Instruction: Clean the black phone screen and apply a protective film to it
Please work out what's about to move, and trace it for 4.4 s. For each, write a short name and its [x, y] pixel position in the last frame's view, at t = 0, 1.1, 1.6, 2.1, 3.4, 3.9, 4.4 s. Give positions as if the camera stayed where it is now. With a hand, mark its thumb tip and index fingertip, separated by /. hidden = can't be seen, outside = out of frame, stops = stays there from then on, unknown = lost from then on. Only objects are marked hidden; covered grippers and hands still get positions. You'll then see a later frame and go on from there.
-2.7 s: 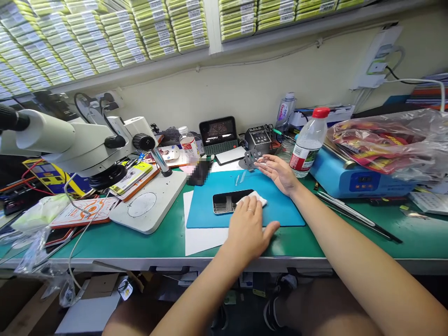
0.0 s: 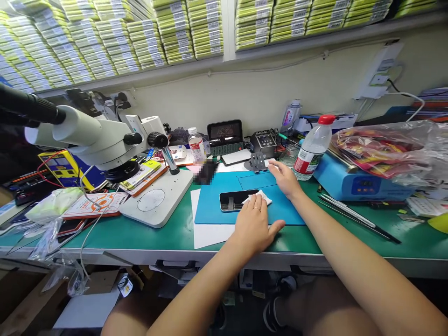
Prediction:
white cleaning wipe: [262, 197] [226, 206] [209, 194] hidden hidden hidden hidden
yellow squeeze bottle: hidden hidden [268, 205] [250, 194] [250, 195] [249, 197] [249, 193]
left hand: [283, 221]/[264, 198] [225, 208]/[228, 206] [204, 193]/[210, 189] [221, 206]/[219, 190] stops

